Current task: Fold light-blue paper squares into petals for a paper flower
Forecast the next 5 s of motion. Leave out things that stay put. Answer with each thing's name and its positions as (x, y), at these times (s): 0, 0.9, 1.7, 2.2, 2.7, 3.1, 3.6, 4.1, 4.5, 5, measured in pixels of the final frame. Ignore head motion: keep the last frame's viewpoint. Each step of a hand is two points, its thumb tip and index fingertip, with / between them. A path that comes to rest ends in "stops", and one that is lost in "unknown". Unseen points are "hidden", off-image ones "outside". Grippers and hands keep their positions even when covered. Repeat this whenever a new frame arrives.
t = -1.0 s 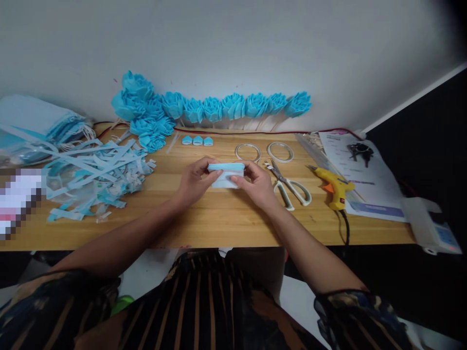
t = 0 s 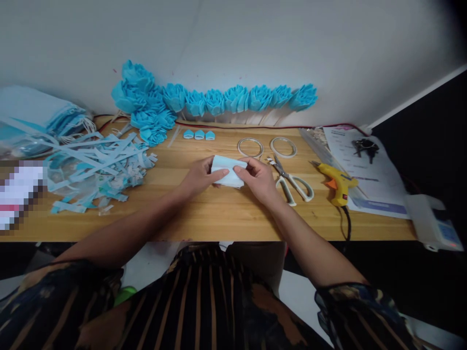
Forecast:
stack of light-blue paper squares: (228, 171) (224, 165) (223, 165) (220, 167) (222, 166) (222, 165) (221, 170) (225, 166) (224, 166) (220, 165)
left hand: (231, 172)/(226, 164) (220, 168)/(217, 171) (221, 173)/(217, 164) (216, 169)/(221, 165) (212, 170)/(216, 164) (216, 169)/(215, 165) (222, 167)/(220, 140) (222, 167)/(219, 165) (225, 167)/(221, 160) (218, 165)/(219, 167)
right hand: (232, 169)/(234, 167) (228, 170)/(223, 154) (226, 171)/(226, 167) (224, 173)/(224, 164) (228, 173)/(227, 167) (223, 175)/(224, 164) (223, 177)/(220, 164) (225, 171)/(225, 158) (230, 166)/(231, 165) (234, 164)/(227, 167)

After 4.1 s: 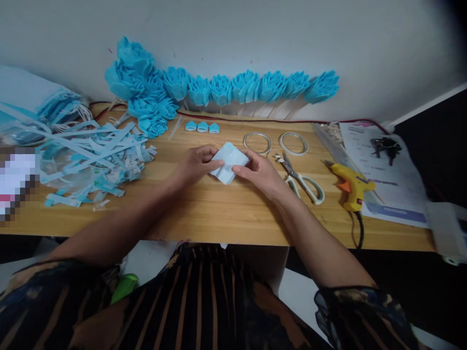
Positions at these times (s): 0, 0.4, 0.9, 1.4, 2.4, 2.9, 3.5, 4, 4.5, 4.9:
stack of light-blue paper squares: (228, 162) (227, 162) (224, 161) (230, 166) (237, 185) stops
light-blue paper square: hidden hidden hidden hidden hidden hidden hidden (237, 172) (235, 162) (234, 160)
left hand: (226, 164)/(223, 160) (229, 164)/(225, 155) (221, 162)/(222, 163) (228, 168)/(220, 173) (230, 179)/(234, 178) (230, 204)/(235, 187) (234, 214)/(238, 189) (230, 166)/(236, 164) (231, 166)/(231, 156) (231, 159)/(219, 168)
right hand: (229, 168)/(229, 154) (234, 163)/(236, 161) (239, 161)/(231, 164) (235, 165)/(234, 163) (240, 178)/(239, 179) (245, 173)/(237, 168) (241, 169)/(241, 168) (240, 168)/(245, 176) (246, 157)/(241, 162) (237, 163)/(235, 149)

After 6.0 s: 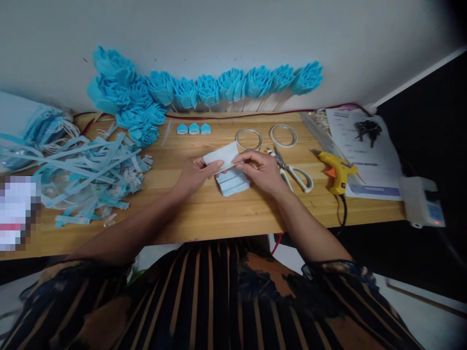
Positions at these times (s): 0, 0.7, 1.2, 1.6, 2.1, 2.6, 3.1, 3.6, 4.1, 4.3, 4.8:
right hand: (235, 165)/(232, 163) (236, 163)/(236, 163) (234, 167)/(231, 144) (231, 169)/(227, 150) (230, 168)/(227, 149) (237, 163)/(232, 142) (230, 170)/(222, 166) (231, 166)/(229, 167) (232, 164)/(235, 163) (232, 163)/(235, 160) (229, 166)/(228, 147)

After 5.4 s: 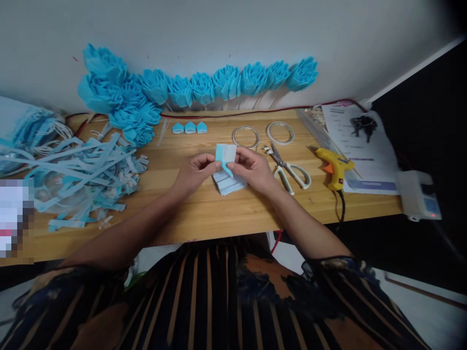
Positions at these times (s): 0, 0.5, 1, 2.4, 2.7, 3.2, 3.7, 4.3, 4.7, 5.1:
light-blue paper square: (225, 156) (227, 157) (229, 168) (226, 169) (226, 169) (228, 165) (229, 163) (229, 165) (227, 165) (230, 160)
left hand: (224, 165)/(218, 169) (224, 163)/(217, 173) (228, 170)/(219, 180) (225, 163)/(216, 176) (222, 163)/(216, 175) (222, 166)/(220, 175) (224, 168)/(221, 177) (226, 172)/(218, 181) (225, 169)/(217, 178) (228, 166)/(223, 173)
right hand: (225, 166)/(223, 155) (222, 170)/(226, 166) (228, 164)/(228, 163) (232, 162)/(223, 156) (225, 166)/(221, 158) (225, 167)/(222, 151) (227, 163)/(226, 142) (225, 165)/(222, 146) (229, 162)/(224, 145) (229, 161)/(227, 141)

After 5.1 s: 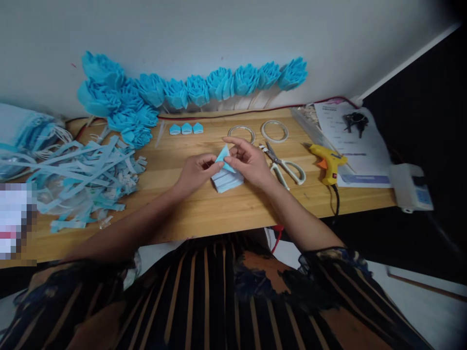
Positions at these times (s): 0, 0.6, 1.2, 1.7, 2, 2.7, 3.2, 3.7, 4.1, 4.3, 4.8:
light-blue paper square: (225, 158) (232, 125) (234, 130) (229, 137) (229, 135) (229, 135) (227, 135) (228, 136) (227, 137) (226, 138) (256, 103)
left hand: (223, 164)/(219, 171) (234, 129)/(222, 140) (224, 132)/(220, 143) (226, 136)/(223, 144) (225, 135)/(220, 146) (222, 128)/(219, 144) (222, 127)/(217, 145) (218, 128)/(216, 145) (217, 128)/(216, 145) (218, 128)/(217, 145) (221, 130)/(222, 145)
right hand: (223, 159)/(221, 140) (242, 113)/(232, 108) (232, 127)/(236, 135) (227, 134)/(232, 142) (228, 133)/(231, 140) (229, 132)/(232, 141) (227, 133)/(230, 141) (227, 134)/(230, 142) (227, 134)/(230, 142) (227, 135)/(230, 142) (258, 103)/(260, 110)

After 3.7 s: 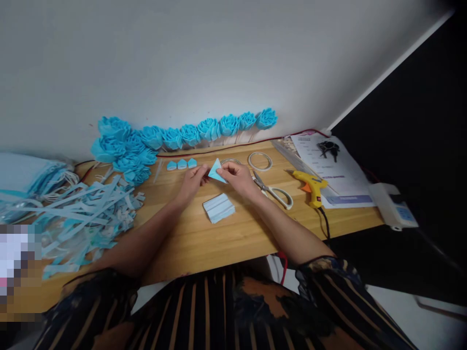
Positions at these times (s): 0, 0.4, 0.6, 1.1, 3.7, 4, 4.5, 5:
light-blue paper square: (217, 171) (216, 172) (216, 172) (240, 141) (202, 184) (218, 172) (222, 169) (220, 175)
right hand: (216, 170)/(220, 175) (215, 171)/(219, 176) (216, 171)/(219, 176) (241, 141)/(244, 146) (204, 185)/(205, 188) (219, 173)/(221, 176) (222, 170)/(223, 173) (222, 169)/(222, 178)

